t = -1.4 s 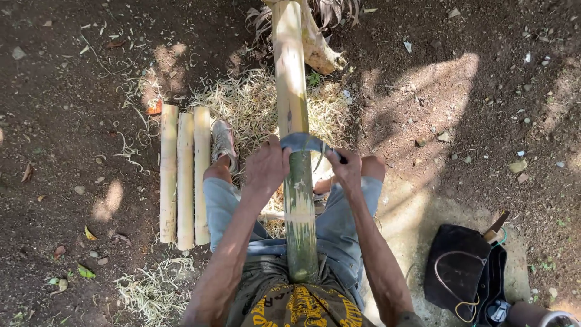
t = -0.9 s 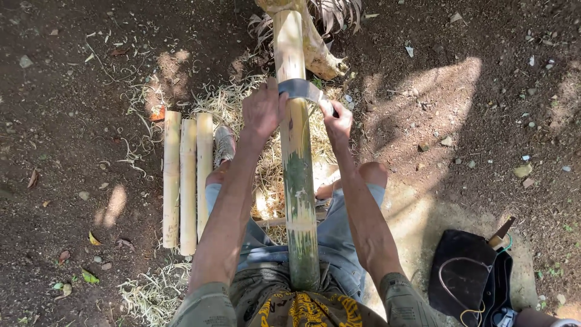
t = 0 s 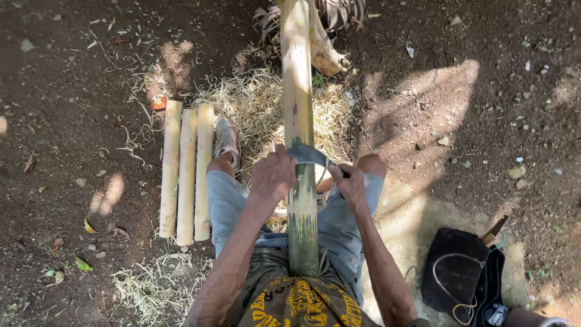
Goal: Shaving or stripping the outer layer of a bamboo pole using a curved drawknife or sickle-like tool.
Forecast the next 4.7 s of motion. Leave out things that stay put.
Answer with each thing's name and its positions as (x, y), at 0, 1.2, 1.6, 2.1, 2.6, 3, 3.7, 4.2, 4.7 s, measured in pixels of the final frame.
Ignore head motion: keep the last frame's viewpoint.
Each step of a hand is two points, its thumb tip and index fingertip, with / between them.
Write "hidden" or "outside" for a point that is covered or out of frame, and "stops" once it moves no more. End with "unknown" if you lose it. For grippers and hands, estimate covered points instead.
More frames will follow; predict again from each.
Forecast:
curved sickle with black handle: (317, 156) (312, 88) (320, 142) (333, 141) (355, 137) (372, 138) (355, 125) (314, 95) (309, 77)
left hand: (295, 158)/(280, 153) (293, 92)/(281, 90) (300, 145)/(288, 144) (315, 151)/(307, 133) (318, 166)/(322, 161) (325, 191)/(313, 163) (308, 205)/(310, 181) (282, 119)/(270, 102) (281, 85)/(272, 79)
right hand: (330, 167)/(336, 177) (324, 102)/(326, 102) (332, 152)/(332, 154) (344, 161)/(340, 167) (356, 164)/(348, 172) (367, 172)/(357, 178) (357, 151)/(349, 163) (335, 108)/(343, 118) (330, 85)/(338, 87)

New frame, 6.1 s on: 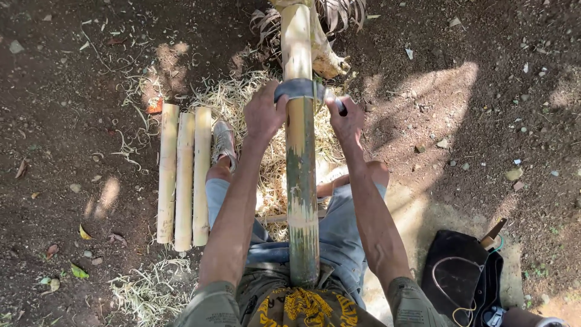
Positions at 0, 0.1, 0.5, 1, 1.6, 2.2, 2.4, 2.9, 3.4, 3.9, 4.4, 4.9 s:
curved sickle with black handle: (311, 89) (311, 95) (315, 145) (312, 76) (316, 132) (313, 82) (313, 76) (314, 128) (313, 91) (311, 99) (316, 135) (322, 163)
left hand: (286, 95)/(277, 89) (286, 104)/(277, 95) (290, 152)/(281, 147) (287, 82)/(278, 80) (292, 138)/(282, 128) (290, 86)/(281, 77) (289, 81)/(282, 69) (291, 136)/(283, 130) (288, 96)/(281, 95) (286, 106)/(278, 100) (294, 141)/(284, 130) (301, 172)/(291, 160)
right hand: (331, 99)/(336, 104) (328, 107)/(337, 116) (331, 154)/(338, 159) (330, 86)/(330, 92) (332, 142)/(335, 151) (329, 95)/(328, 98) (328, 92)/(325, 98) (330, 139)/(331, 143) (332, 103)/(335, 110) (331, 109)/(335, 117) (331, 143)/(332, 147) (334, 173)/(334, 174)

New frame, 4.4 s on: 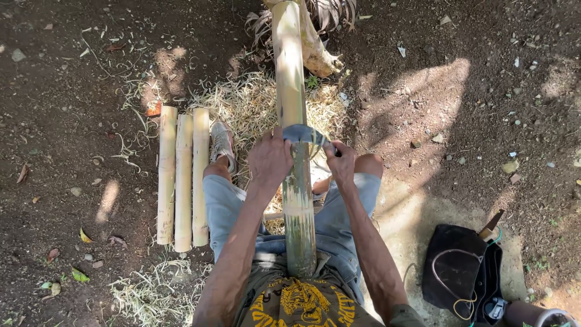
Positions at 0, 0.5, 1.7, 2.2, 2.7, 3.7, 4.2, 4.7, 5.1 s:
long partly shaved bamboo pole: (294, 141) (294, 141) (297, 160) (294, 149) stops
curved sickle with black handle: (310, 135) (317, 162) (289, 132) (295, 94) (290, 61) (303, 145) (299, 77) (298, 92) (304, 139)
left hand: (289, 141)/(278, 131) (296, 172)/(286, 160) (301, 218)/(291, 196) (272, 97)/(268, 97) (269, 71)/(261, 74) (278, 156)/(266, 156) (273, 88)/(266, 92) (273, 105)/(265, 105) (277, 148)/(266, 147)
right hand: (325, 142)/(327, 147) (331, 172)/(330, 174) (318, 142)/(326, 144) (314, 96)/(323, 104) (310, 65)/(322, 69) (319, 147)/(334, 149) (317, 81)/(327, 86) (316, 100)/(329, 112) (320, 146)/(336, 158)

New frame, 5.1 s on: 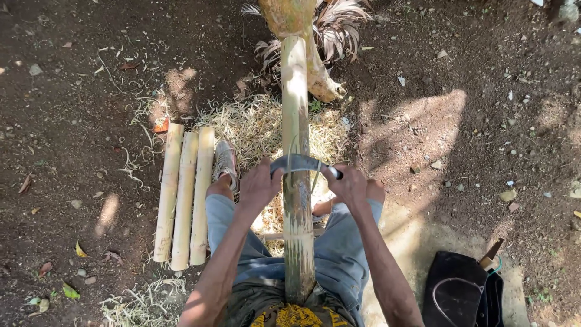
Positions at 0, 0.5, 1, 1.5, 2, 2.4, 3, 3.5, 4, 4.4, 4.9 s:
curved sickle with black handle: (306, 163) (304, 92) (307, 146) (305, 121) (305, 110) (307, 161) (307, 102) (306, 115) (310, 152) (308, 130) (308, 107)
left hand: (279, 171)/(268, 169) (282, 97)/(272, 97) (283, 151)/(274, 152) (285, 123)/(276, 131) (284, 113)/(271, 104) (284, 164)/(274, 160) (286, 104)/(274, 99) (285, 118)/(273, 115) (288, 156)/(279, 157) (289, 131)/(279, 130) (290, 109)/(278, 102)
right hand: (321, 170)/(336, 183) (327, 102)/(329, 109) (324, 154)/(332, 159) (324, 127)/(328, 138) (325, 119)/(326, 119) (323, 165)/(327, 172) (329, 117)/(327, 112) (320, 124)/(323, 135) (325, 161)/(327, 169) (327, 139)/(328, 150) (321, 127)/(324, 124)

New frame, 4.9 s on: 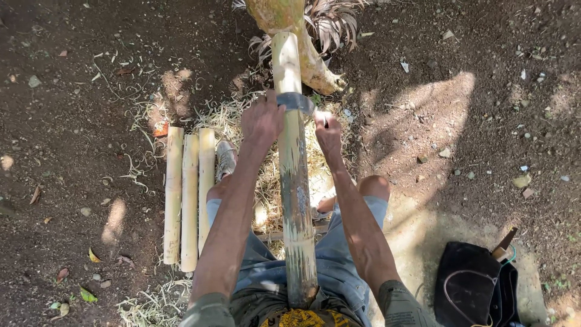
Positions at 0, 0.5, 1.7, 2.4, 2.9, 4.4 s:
long partly shaved bamboo pole: (293, 169) (293, 169) (300, 181) (291, 178) stops
curved sickle with black handle: (303, 103) (310, 166) (285, 172) (295, 140) (282, 82) (288, 90)
left hand: (283, 108)/(270, 101) (286, 176)/(273, 165) (298, 261)/(298, 232) (268, 162)/(257, 149) (262, 99)/(264, 100) (263, 103)/(264, 100)
right hand: (319, 122)/(322, 118) (323, 170)/(327, 175) (319, 188)/(324, 196) (316, 145)/(331, 147) (301, 83)/(320, 83) (314, 94)/(323, 96)

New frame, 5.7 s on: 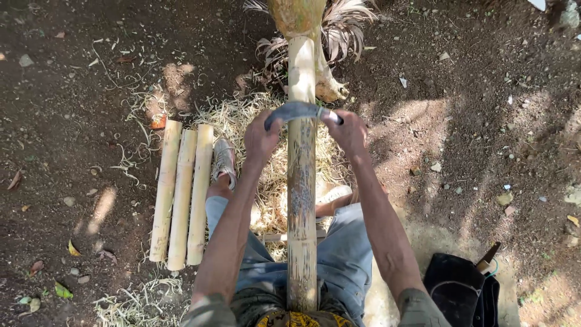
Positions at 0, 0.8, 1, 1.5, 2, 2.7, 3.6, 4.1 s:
curved sickle with black handle: (305, 109) (303, 105) (303, 120) (304, 166) (303, 78) (304, 99) (306, 128) (310, 74)
left hand: (279, 119)/(274, 125) (278, 115)/(269, 121) (278, 130)/(266, 133) (277, 177)/(266, 178) (277, 89)/(268, 91) (279, 104)/(268, 106) (279, 135)/(267, 129) (282, 79)/(271, 78)
right hand: (323, 114)/(335, 125) (323, 109)/(331, 120) (319, 128)/(332, 135) (320, 172)/(334, 181) (325, 83)/(331, 92) (323, 105)/(330, 112) (320, 136)/(328, 146) (325, 81)/(331, 96)

